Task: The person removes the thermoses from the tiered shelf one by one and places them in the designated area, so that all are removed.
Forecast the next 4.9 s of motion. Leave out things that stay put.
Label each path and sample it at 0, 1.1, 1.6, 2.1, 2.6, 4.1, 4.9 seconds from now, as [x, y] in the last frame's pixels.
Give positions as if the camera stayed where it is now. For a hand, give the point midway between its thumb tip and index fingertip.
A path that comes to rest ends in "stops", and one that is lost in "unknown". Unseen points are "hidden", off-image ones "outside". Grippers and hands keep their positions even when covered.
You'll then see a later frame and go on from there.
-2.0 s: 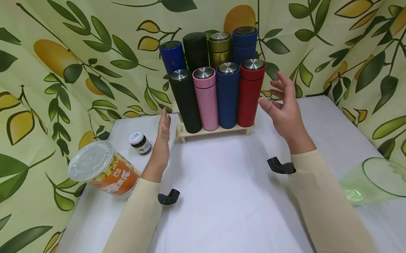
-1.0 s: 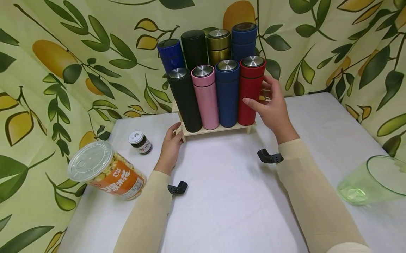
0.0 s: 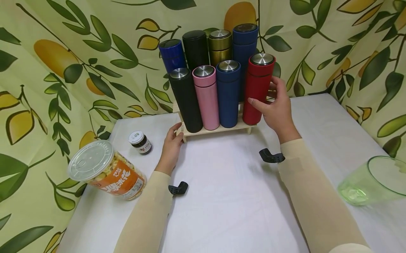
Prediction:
red thermos: [257, 90] [269, 88] stops
right hand: [262, 85] [275, 84] [274, 84] [277, 83] [297, 65] [242, 88] [233, 96]

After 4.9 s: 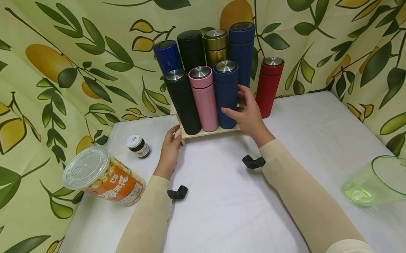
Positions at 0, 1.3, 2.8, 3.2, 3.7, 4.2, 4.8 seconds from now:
blue thermos with silver lid: [226, 95] [266, 74] [293, 82] [290, 86] stops
right hand: [231, 96] [268, 74] [299, 81] [297, 85] [296, 85] [295, 84] [305, 73]

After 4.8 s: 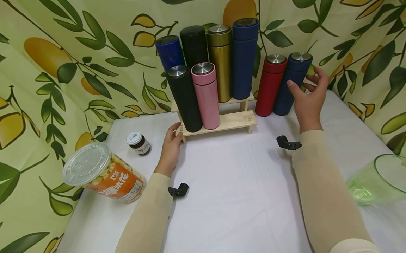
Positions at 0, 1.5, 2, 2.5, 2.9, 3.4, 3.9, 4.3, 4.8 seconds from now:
pink thermos: [207, 97] [207, 97] [207, 97] [206, 97] [206, 97] [208, 97] [224, 89] [245, 79] [272, 71]
right hand: [308, 72] [254, 72] [219, 97] [214, 102] [211, 99] [213, 100] [228, 94] [249, 84] [273, 75]

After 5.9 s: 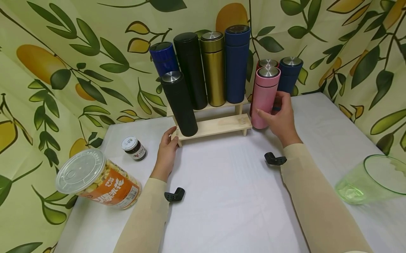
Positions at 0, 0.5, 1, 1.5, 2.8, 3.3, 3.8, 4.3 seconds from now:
right hand: [268, 100] [271, 102] [272, 98] [284, 83] [235, 91] [200, 106] [188, 105] [184, 103]

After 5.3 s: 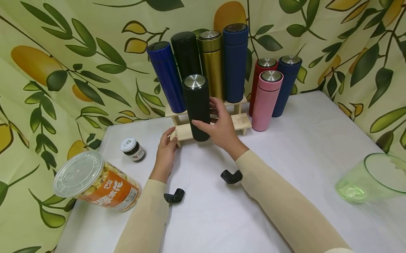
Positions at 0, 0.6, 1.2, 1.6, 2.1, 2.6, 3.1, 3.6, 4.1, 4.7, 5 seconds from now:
black thermos with silver lid: [198, 108] [226, 105] [252, 91] [269, 87] [286, 86] [300, 86] [306, 92] [305, 92] [303, 86] [304, 83] [303, 83]
right hand: [201, 109] [228, 106] [254, 92] [271, 85] [289, 81] [304, 82] [313, 90] [313, 90] [314, 85] [313, 83] [312, 83]

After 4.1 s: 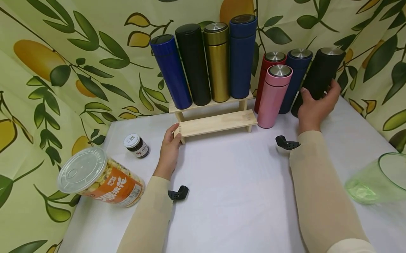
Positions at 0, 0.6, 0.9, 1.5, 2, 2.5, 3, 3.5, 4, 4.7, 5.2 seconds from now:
black thermos with silver lid: [317, 82] [318, 77] [318, 77] [317, 77] [322, 75] stops
right hand: [325, 81] [323, 78] [323, 78] [323, 81] [336, 64] [339, 43] [309, 34] [281, 20] [259, 24] [244, 31] [247, 34]

